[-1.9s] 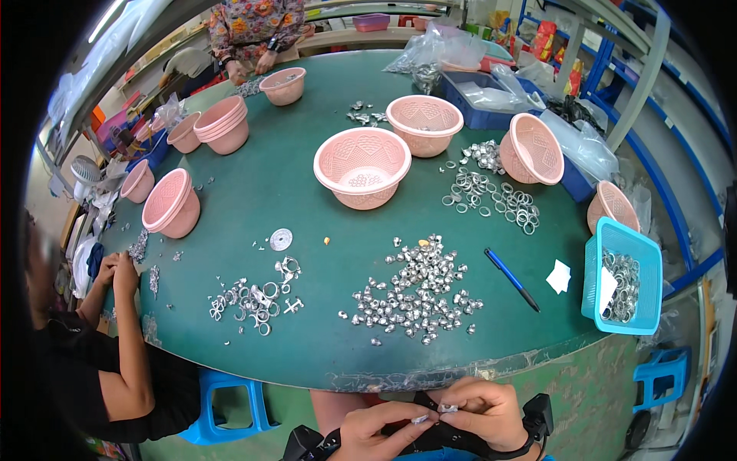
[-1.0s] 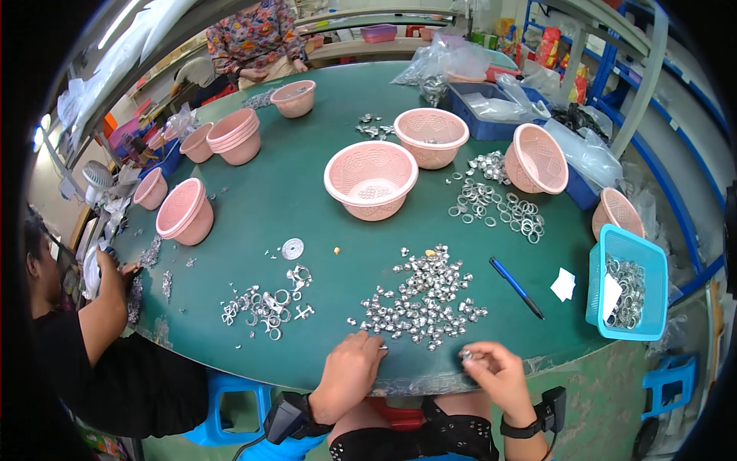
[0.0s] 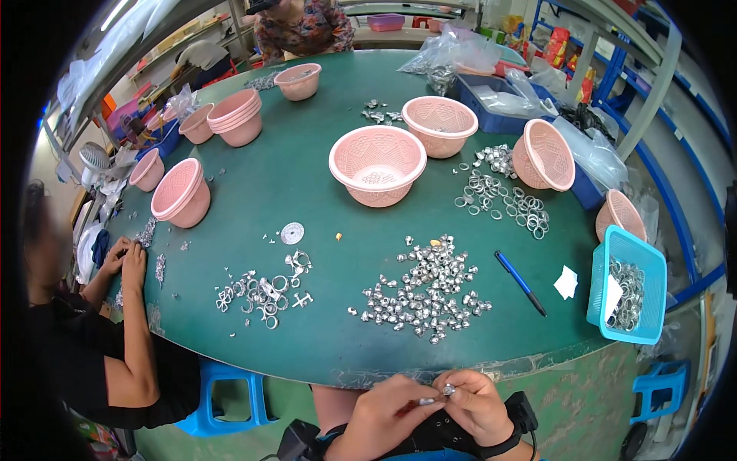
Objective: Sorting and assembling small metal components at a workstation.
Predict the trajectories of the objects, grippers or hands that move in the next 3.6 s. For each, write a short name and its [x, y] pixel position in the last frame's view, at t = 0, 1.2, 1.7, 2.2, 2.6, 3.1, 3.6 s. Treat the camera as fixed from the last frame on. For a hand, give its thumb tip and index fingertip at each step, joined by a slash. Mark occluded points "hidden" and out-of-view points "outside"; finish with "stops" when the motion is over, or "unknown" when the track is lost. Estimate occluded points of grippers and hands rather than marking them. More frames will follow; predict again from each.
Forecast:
small silver metal cap: [449, 391] [447, 400] [490, 365] [520, 335] stops
small silver metal cap: hidden hidden hidden [468, 356] [451, 391] stops
left hand: [434, 405]/[437, 384] [416, 393]/[431, 397] [423, 369]/[417, 362] [439, 358]/[436, 346] [438, 398]/[437, 383] [427, 380]/[443, 396] [426, 379]/[441, 388]
right hand: [453, 394]/[444, 383] [453, 401]/[446, 393] [500, 334]/[502, 323] [469, 365]/[474, 353] [452, 396]/[455, 384] [460, 393]/[445, 384] [468, 390]/[445, 384]

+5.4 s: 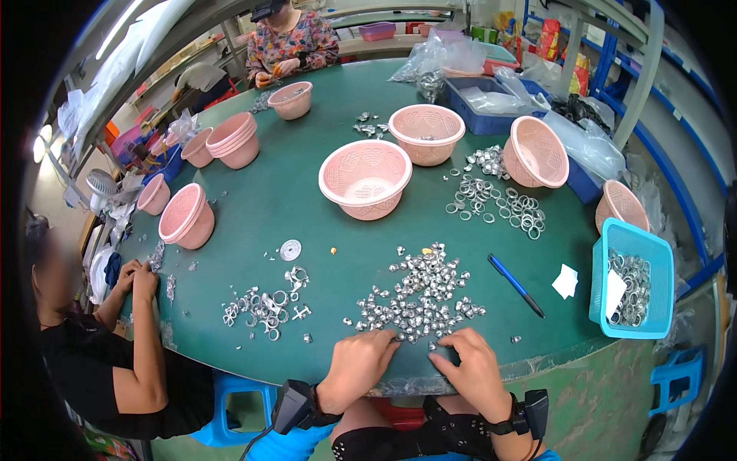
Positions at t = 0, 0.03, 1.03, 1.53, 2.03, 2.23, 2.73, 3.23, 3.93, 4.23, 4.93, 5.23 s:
small silver metal cap: [432, 346] [432, 346] [425, 394] [431, 402] [429, 405] [409, 419] hidden hidden hidden hidden hidden hidden
small silver metal cap: hidden hidden [416, 392] [411, 396] [402, 401] [404, 414] hidden hidden hidden hidden hidden hidden
small silver metal cap: hidden hidden [385, 341] [385, 341] [385, 341] [385, 341] [385, 341] [394, 350] [405, 400] [405, 403] hidden hidden
handful of silver metal caps: hidden hidden hidden hidden [397, 411] hidden hidden hidden hidden hidden [379, 409] [374, 411]
left hand: [396, 345]/[392, 338] [396, 346]/[391, 338] [413, 398]/[418, 379] [403, 395]/[421, 391] [395, 390]/[418, 394] [400, 393]/[427, 400] [402, 379]/[392, 396] [390, 356]/[387, 351] [405, 402]/[404, 390] [404, 405]/[404, 394] [408, 408]/[412, 394] [403, 406]/[405, 398]
right hand: [439, 356]/[446, 343] [438, 356]/[445, 343] [424, 402]/[430, 383] [431, 411]/[432, 391] [430, 418]/[430, 401] [418, 431]/[414, 416] [416, 354]/[420, 343] [417, 367]/[418, 353] [417, 408]/[420, 388] [417, 410]/[419, 392] [421, 409]/[421, 387] [434, 393]/[417, 385]

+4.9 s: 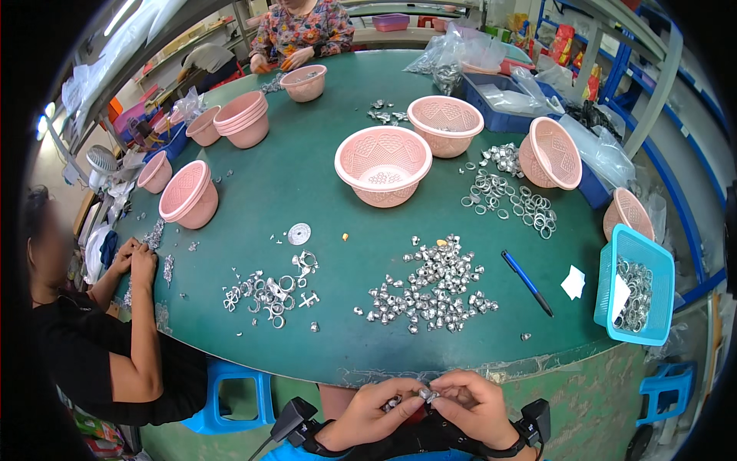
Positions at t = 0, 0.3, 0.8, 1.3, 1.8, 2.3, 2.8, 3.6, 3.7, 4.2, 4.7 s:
small silver metal cap: [314, 326] [314, 326] [314, 326] [314, 326] [314, 326] [314, 326] [314, 326] [330, 373] [341, 373] [306, 337] [298, 336]
small silver metal cap: hidden hidden [447, 396] [551, 338] [527, 349] [413, 402] [426, 394] [432, 397] [432, 393] [330, 357] [313, 342]
handful of silver metal caps: [391, 403] [386, 406] hidden hidden hidden hidden hidden hidden hidden [290, 355] [287, 381]
left hand: [421, 403]/[425, 388] [415, 401]/[417, 392] [416, 405]/[418, 394] [412, 404]/[411, 397] [422, 403]/[424, 390] [410, 407]/[414, 388] [321, 338]/[306, 330] [314, 363]/[344, 375] [324, 368]/[351, 376] [312, 346]/[305, 339] [289, 353]/[300, 349]
right hand: [434, 405]/[435, 381] [447, 388]/[429, 380] [437, 401]/[428, 390] [544, 345]/[550, 334] [519, 358]/[522, 344] [421, 400]/[415, 394] [430, 395]/[424, 392] [435, 398]/[428, 394] [433, 398]/[427, 391] [340, 363]/[339, 352] [380, 337]/[363, 324]

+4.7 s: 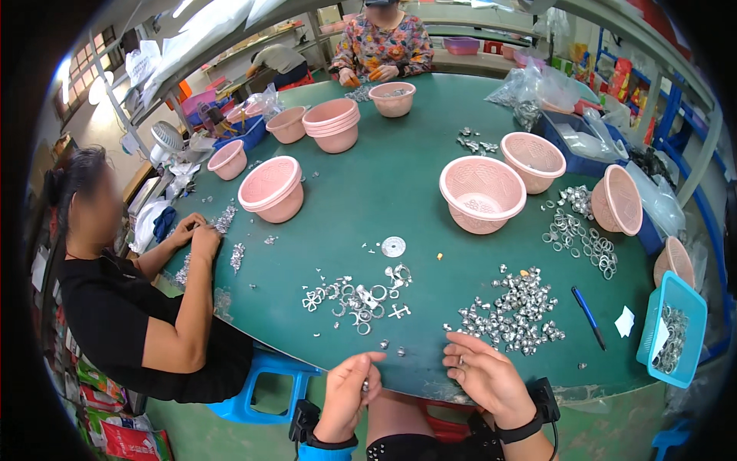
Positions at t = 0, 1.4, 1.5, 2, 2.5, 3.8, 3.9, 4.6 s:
small silver metal cap: hidden [448, 406] [399, 371] hidden hidden [378, 346] stops
handful of silver metal caps: [365, 386] [417, 418] [373, 390] [364, 368] hidden [483, 202] stops
small silver metal cap: hidden hidden hidden [466, 334] [502, 394] [498, 404] [498, 405] [494, 411]
left hand: [371, 360]/[380, 357] [436, 408]/[436, 395] [400, 382]/[395, 369] [369, 339]/[384, 350] [468, 179]/[467, 185] [482, 411]/[492, 403] [482, 412]/[494, 405] [483, 411]/[489, 395]
right hand: [463, 353]/[447, 339] [452, 412]/[460, 393] [451, 399]/[457, 381] [471, 343]/[474, 336] [509, 393]/[509, 386] [497, 413]/[502, 397] [497, 412]/[503, 396] [504, 408]/[493, 400]

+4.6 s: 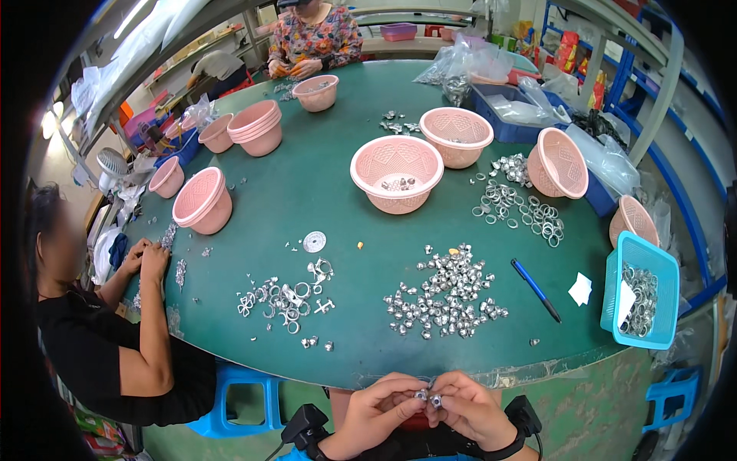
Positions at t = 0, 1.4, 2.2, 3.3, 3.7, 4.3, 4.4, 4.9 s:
small silver metal cap: [436, 401] [466, 373] hidden hidden hidden hidden hidden hidden
small silver metal cap: [421, 395] [436, 377] hidden hidden hidden hidden hidden hidden
small silver metal cap: hidden hidden hidden [436, 340] [452, 379] [454, 391] [459, 392] hidden
left hand: [421, 402]/[424, 386] [428, 382]/[426, 371] [417, 383]/[427, 378] [435, 344]/[429, 341] [445, 385]/[447, 374] [448, 395]/[453, 394] [454, 408]/[454, 401] [445, 337]/[450, 326]
right hand: [447, 397]/[434, 389] [443, 376]/[437, 362] [448, 389]/[438, 378] [473, 358]/[472, 354] [466, 378]/[467, 363] [472, 377]/[451, 377] [471, 374]/[451, 380] [462, 334]/[472, 332]

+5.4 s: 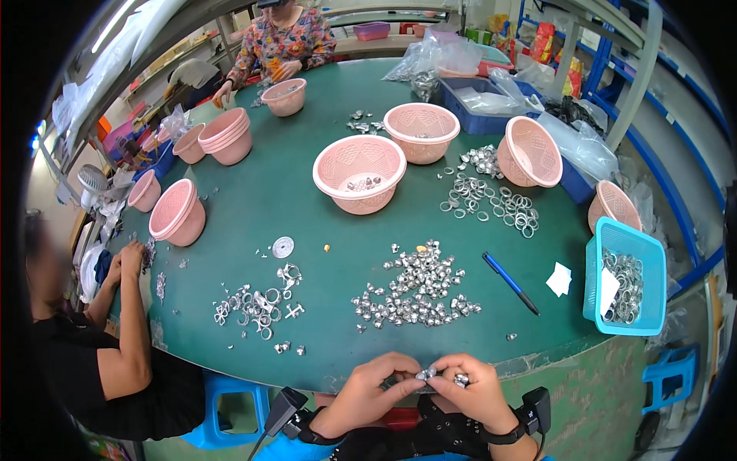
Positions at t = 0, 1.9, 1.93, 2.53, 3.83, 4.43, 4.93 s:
left hand: [419, 380]/[417, 369] [380, 430]/[388, 426] [377, 428]/[385, 424] [325, 405]/[332, 403] outside outside [366, 444]/[369, 442]
right hand: [432, 380]/[434, 367] [388, 397]/[413, 425] [380, 401]/[405, 427] [365, 341]/[385, 367] [314, 422]/[313, 417] [305, 337]/[301, 332] [323, 320]/[322, 316]

